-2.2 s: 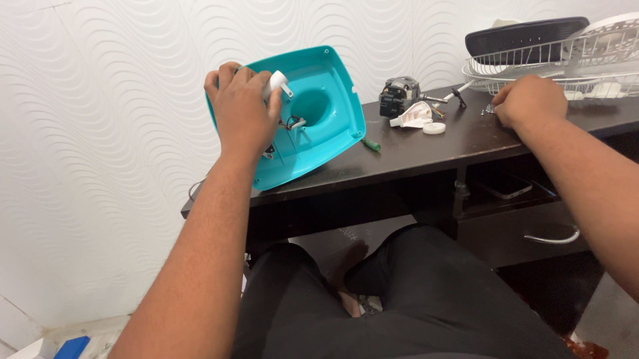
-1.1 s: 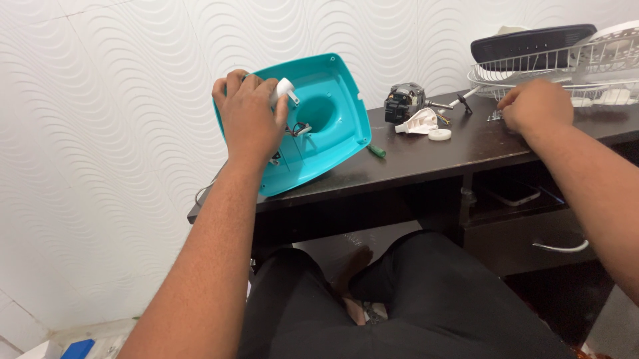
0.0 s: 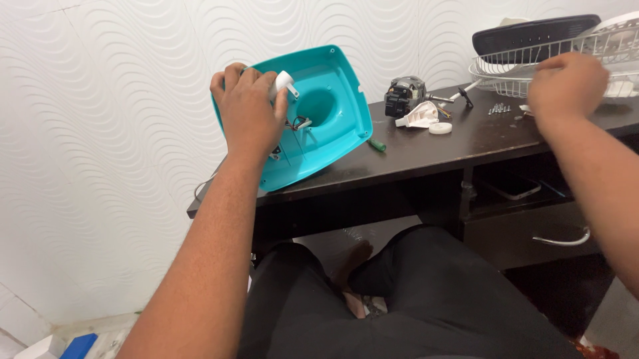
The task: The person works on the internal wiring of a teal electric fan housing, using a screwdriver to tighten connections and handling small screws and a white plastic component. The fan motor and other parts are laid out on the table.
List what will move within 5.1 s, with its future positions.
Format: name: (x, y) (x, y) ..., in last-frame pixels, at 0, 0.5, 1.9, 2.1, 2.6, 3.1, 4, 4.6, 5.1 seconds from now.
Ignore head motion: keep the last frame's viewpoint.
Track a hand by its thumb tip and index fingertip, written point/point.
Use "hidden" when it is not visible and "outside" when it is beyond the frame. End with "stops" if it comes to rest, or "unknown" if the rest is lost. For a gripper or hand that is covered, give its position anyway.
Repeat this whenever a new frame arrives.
right hand: (546, 78)/(538, 77) (542, 84)/(537, 85) (509, 112)/(499, 107) (506, 113)/(499, 109) (504, 111)/(502, 108) (510, 106)/(504, 102) (511, 107)/(502, 110) (526, 90)/(524, 92) (501, 114)/(502, 111)

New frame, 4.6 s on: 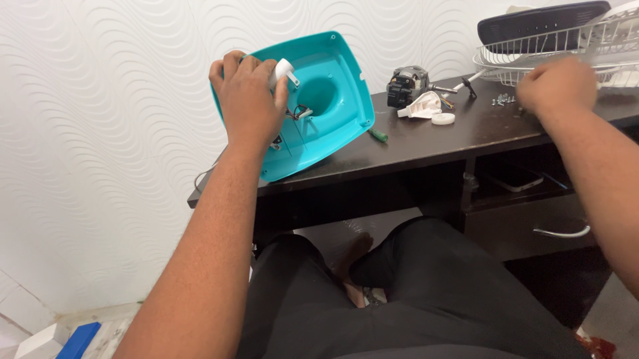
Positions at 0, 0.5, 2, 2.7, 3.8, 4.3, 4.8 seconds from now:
right hand: (533, 80)/(530, 82) (506, 105)/(507, 102) (526, 99)/(542, 101) (303, 73)/(306, 74) (307, 87)/(310, 87) stops

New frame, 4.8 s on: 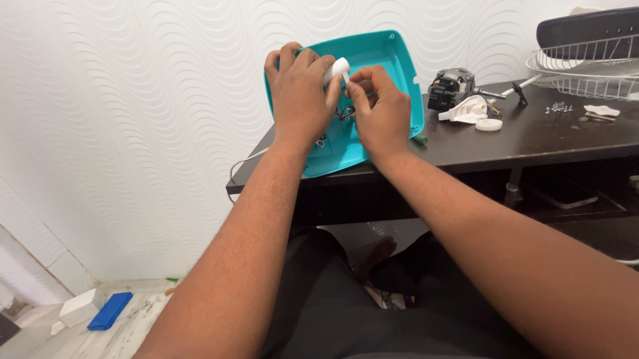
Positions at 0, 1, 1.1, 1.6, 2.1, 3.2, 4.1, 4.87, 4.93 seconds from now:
green-handled screwdriver: (419, 140) (419, 140) (419, 140) (419, 140) (419, 140) (419, 140) hidden (385, 65) (383, 66)
right hand: (350, 84)/(353, 82) (345, 82)/(353, 82) (346, 84)/(353, 80) (346, 85)/(353, 82) (346, 85)/(354, 81) (344, 82)/(351, 82) (410, 135)/(418, 126) (389, 66)/(388, 54) (388, 69)/(387, 58)

